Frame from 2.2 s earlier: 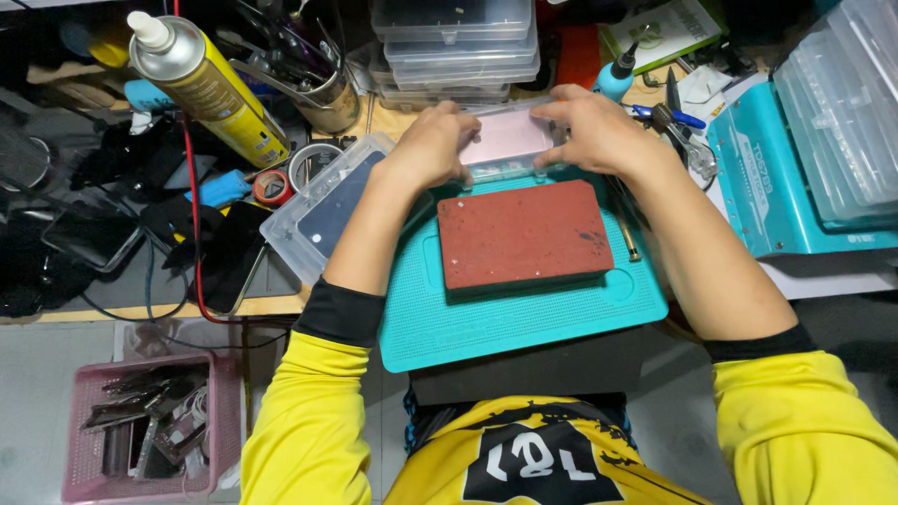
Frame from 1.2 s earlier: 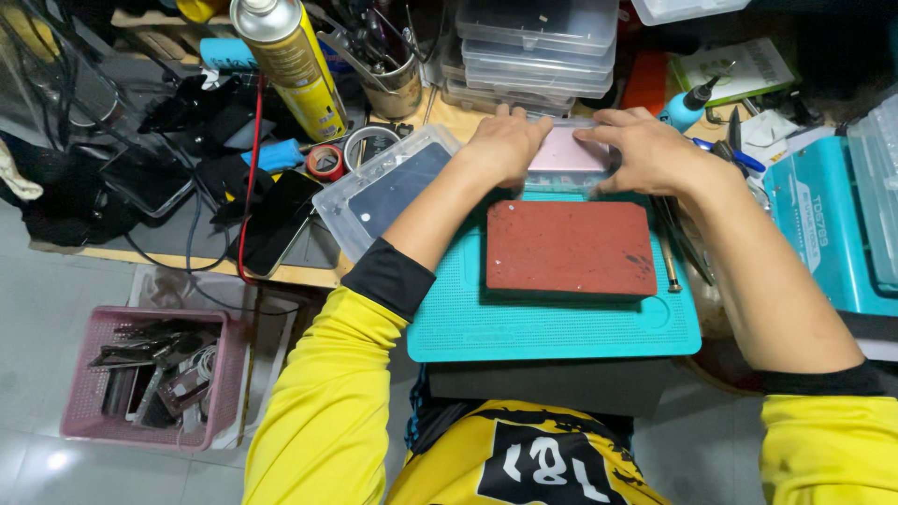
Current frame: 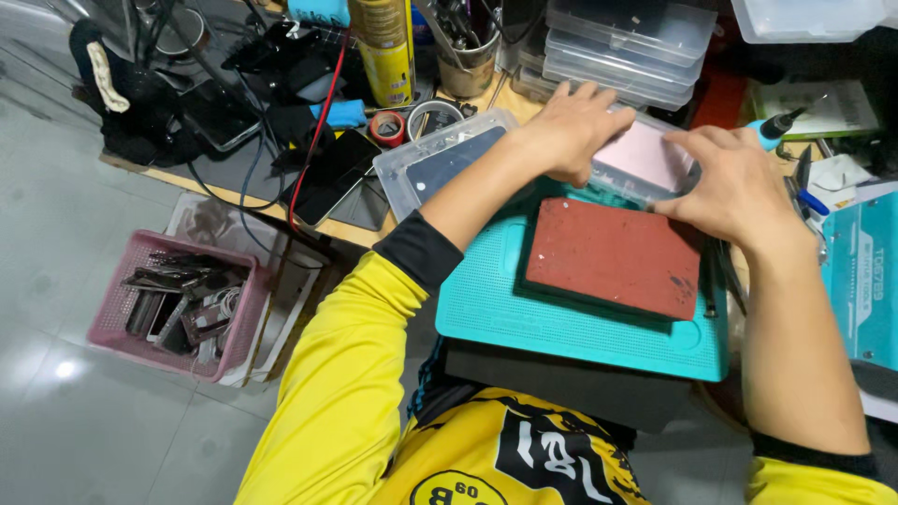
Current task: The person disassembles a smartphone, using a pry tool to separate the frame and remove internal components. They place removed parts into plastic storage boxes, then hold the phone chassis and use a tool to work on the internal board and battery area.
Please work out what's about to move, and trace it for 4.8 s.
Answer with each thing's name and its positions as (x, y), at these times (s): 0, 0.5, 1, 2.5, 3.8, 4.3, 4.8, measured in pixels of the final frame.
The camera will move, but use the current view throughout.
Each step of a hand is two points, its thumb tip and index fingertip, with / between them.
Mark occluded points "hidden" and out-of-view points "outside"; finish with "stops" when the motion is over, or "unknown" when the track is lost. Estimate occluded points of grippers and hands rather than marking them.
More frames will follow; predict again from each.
clear plastic box with pink iPhone: (638, 157) (491, 154) stops
clear plastic box with black screen and parts: outside outside outside (707, 204) (663, 222) (647, 256) (627, 265)
black phone screen panel: hidden hidden hidden (722, 210) (659, 222) (637, 260) (618, 260)
left hand: (580, 173)/(631, 124) (443, 199)/(464, 136) (784, 297)/(852, 240) (684, 257)/(708, 198) (640, 212)/(642, 199) (637, 281)/(640, 203) (630, 139)/(647, 119)
right hand: (660, 212)/(671, 135) (525, 197)/(515, 126) (897, 275)/outside (765, 283)/(785, 252) (701, 249)/(691, 284) (646, 292)/(625, 287) (642, 310)/(647, 303)

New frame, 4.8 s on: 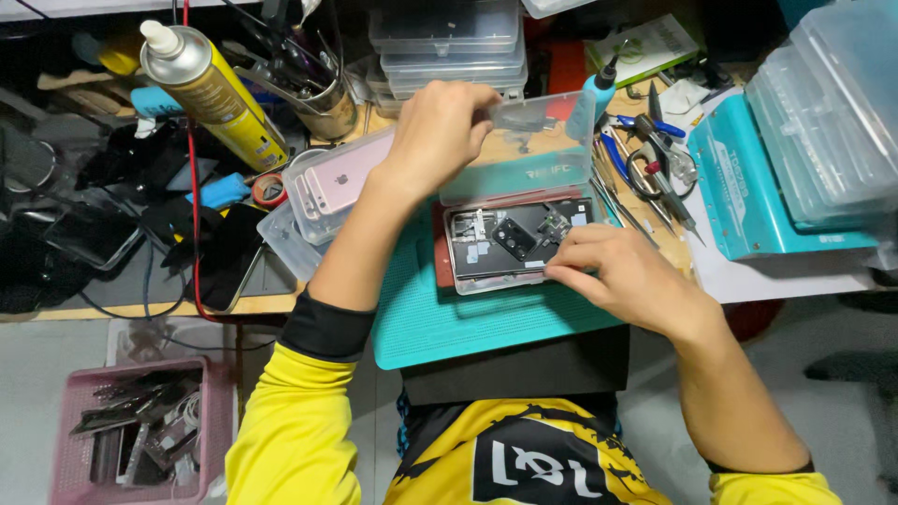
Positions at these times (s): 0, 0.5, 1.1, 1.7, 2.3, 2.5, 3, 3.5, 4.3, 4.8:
clear plastic box with black screen and parts: (519, 241) (536, 250) (536, 250) (536, 250) (536, 250) (536, 250) (536, 250) (536, 250) (536, 250) (554, 236)
black phone screen panel: (516, 238) (533, 252) (549, 244) (546, 196) (545, 188) (541, 183) (542, 144) (544, 182) (538, 253) (557, 240)
flat black phone part with flex cable: hidden hidden hidden (530, 246) (526, 248) (524, 252) (561, 203) (548, 219) hidden hidden
left hand: (488, 125)/(495, 103) (503, 232)/(513, 200) (529, 279)/(539, 237) (505, 210)/(519, 191) (508, 202)/(518, 182) (501, 195)/(511, 174) (491, 167)/(505, 139) (500, 187)/(511, 172) (531, 225)/(541, 197) (551, 269)/(516, 249)
right hand: (553, 276)/(557, 268) (561, 254)/(558, 213) (577, 230)/(577, 207) (600, 205)/(598, 161) (560, 270)/(541, 229) (557, 272)/(538, 229) (609, 207)/(606, 194) (595, 208)/(589, 193) (561, 237)/(554, 214) (634, 170)/(640, 146)

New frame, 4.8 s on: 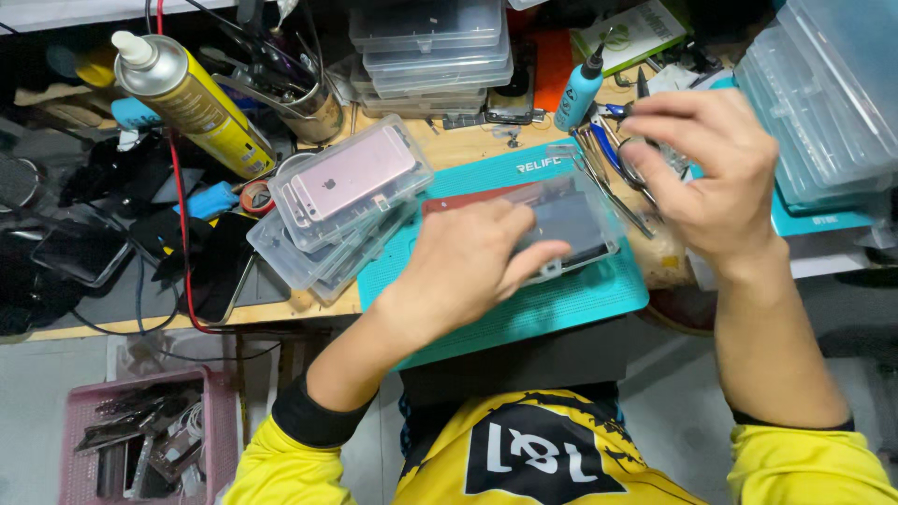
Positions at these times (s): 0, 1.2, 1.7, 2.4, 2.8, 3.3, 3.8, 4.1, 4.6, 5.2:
clear plastic box with black screen and parts: (547, 231) (530, 242) (587, 207) (730, 100) (706, 136) (640, 122) (683, 126) (622, 159) (623, 148) (601, 153)
black phone screen panel: (550, 234) (532, 244) (583, 210) (714, 103) (693, 138) (635, 139) (629, 145) (626, 148) (619, 153) (598, 158)
clear plastic box with gold iPhone: (849, 70) (849, 70) (849, 70) (849, 70) (855, 78) (744, 114) (638, 139) (642, 137) (734, 98) (781, 104)
left hand: (546, 264)/(510, 245) (529, 308)/(523, 245) (535, 270)/(541, 210) (712, 139)/(691, 114) (686, 162)/(679, 133) (642, 152)/(638, 119) (648, 155)/(652, 135) (619, 158)/(602, 132) (644, 178)/(629, 141) (597, 170)/(600, 144)
right hand: (625, 161)/(630, 135) (553, 286)/(545, 217) (625, 193)/(613, 162) (834, 155)/(867, 146) (838, 157)/outside (710, 215)/(824, 152) (620, 248)/(729, 167) (655, 221)/(692, 140) (889, 154)/(760, 110) outside/(822, 81)

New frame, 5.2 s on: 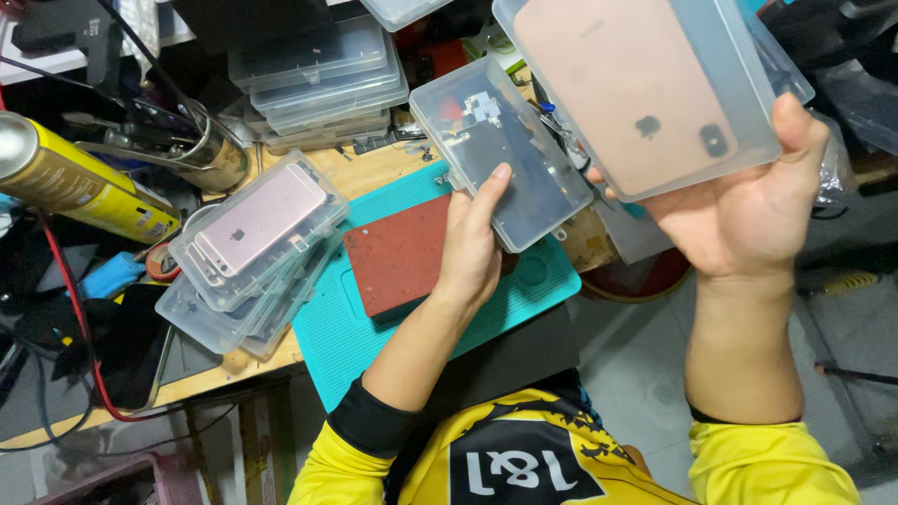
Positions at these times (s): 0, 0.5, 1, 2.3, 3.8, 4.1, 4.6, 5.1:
clear plastic box with black screen and parts: (501, 153) (511, 150) (532, 144) (544, 146) hidden hidden hidden hidden
clear plastic box with gold iPhone: (638, 84) (574, 95) (547, 124) (557, 124) (607, 77) stops
clear plastic box for phone chassis: (735, 58) (735, 58) (735, 58) (786, 28) (511, 109) (373, 154) (374, 150) (410, 194)
open phone chassis with battery: (735, 58) (735, 58) (735, 58) (778, 27) (509, 113) (371, 159) (372, 160) (407, 200)
left hand: (502, 170)/(502, 143) (481, 162)/(505, 140) (525, 154)/(521, 125) (521, 153)/(523, 134) (350, 113)/(431, 109) (302, 194)/(304, 164) (378, 212)/(383, 178) (355, 211)/(369, 181)
right hand: (797, 109)/(670, 58) (632, 181)/(630, 97) (532, 232)/(585, 132) outside/(850, 11) (538, 194)/(574, 88) (511, 183)/(493, 93) (460, 193)/(438, 175) (488, 156)/(467, 139)

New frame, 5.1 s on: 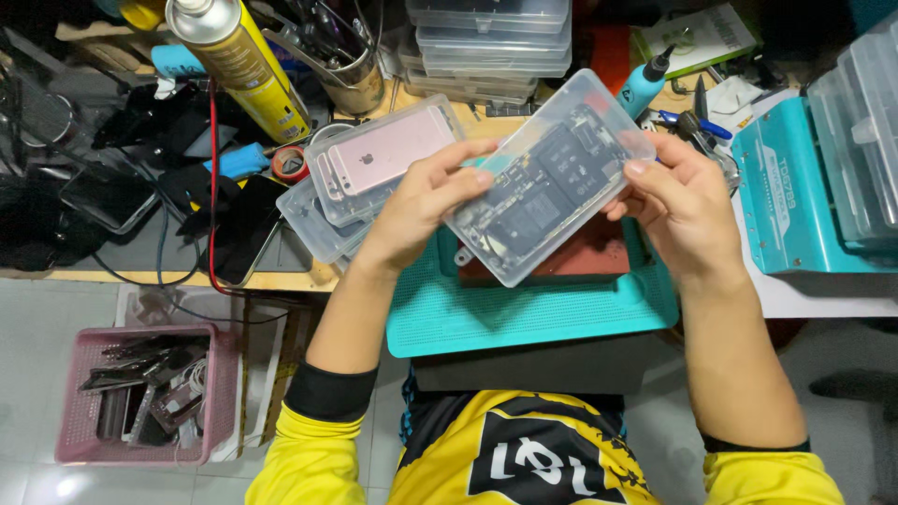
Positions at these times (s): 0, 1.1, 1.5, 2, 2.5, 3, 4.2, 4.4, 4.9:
clear plastic box for phone chassis: (544, 177) (553, 197) (560, 209) (563, 239) (567, 235) (570, 236) (564, 131) (553, 132) (575, 125)
open phone chassis with battery: (540, 182) (552, 198) (558, 212) (554, 234) (567, 231) (566, 218) (576, 120) (561, 127) (556, 133)
small black component with flex cable: hidden hidden hidden (594, 217) (603, 209) (612, 200) (655, 102) (635, 108) (622, 125)
left hand: (484, 177)/(502, 151) (560, 157)/(565, 151) (591, 187)/(583, 190) (541, 70)/(571, 90) (563, 276)/(566, 218) (551, 253)/(558, 220) (543, 149)/(576, 99) (534, 151)/(564, 105) (536, 157)/(561, 118)
right hand: (635, 162)/(614, 138) (596, 209)/(615, 253) (583, 252)/(572, 280) (592, 169)/(573, 147) (655, 190)/(663, 190) (647, 222)/(661, 231) (613, 61)/(619, 65) (593, 79)/(600, 83) (638, 70)/(612, 101)

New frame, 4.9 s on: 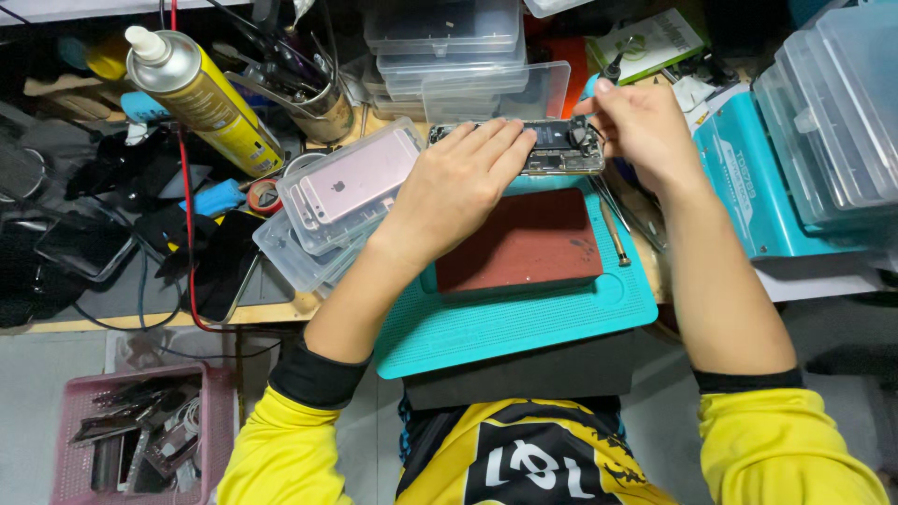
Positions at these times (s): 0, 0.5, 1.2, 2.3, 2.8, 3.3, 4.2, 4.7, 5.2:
open phone chassis with battery: (519, 146) (499, 138) (456, 135) (520, 113) (503, 116) (473, 125) (449, 134) (457, 124) (395, 151)
small black component with flex cable: (581, 133) (557, 130) (559, 117) hidden hidden hidden hidden hidden hidden
small black rectangular module: hidden hidden hidden hidden hidden (535, 149) (515, 152) (578, 125) hidden
left hand: (502, 170)/(521, 131) (478, 155)/(500, 118) (447, 154)/(461, 123) (494, 101)/(448, 49) (489, 128)/(489, 115) (476, 151)/(465, 124) (460, 163)/(443, 135) (458, 151)/(443, 129) (406, 179)/(397, 155)
right hand: (594, 78)/(574, 109) (567, 120)/(544, 118) (569, 103)/(570, 104) (579, 67)/(551, 84) (579, 58)/(554, 75) (525, 165)/(540, 134) (520, 169)/(524, 137) (595, 121)/(588, 116) (519, 160)/(518, 149)

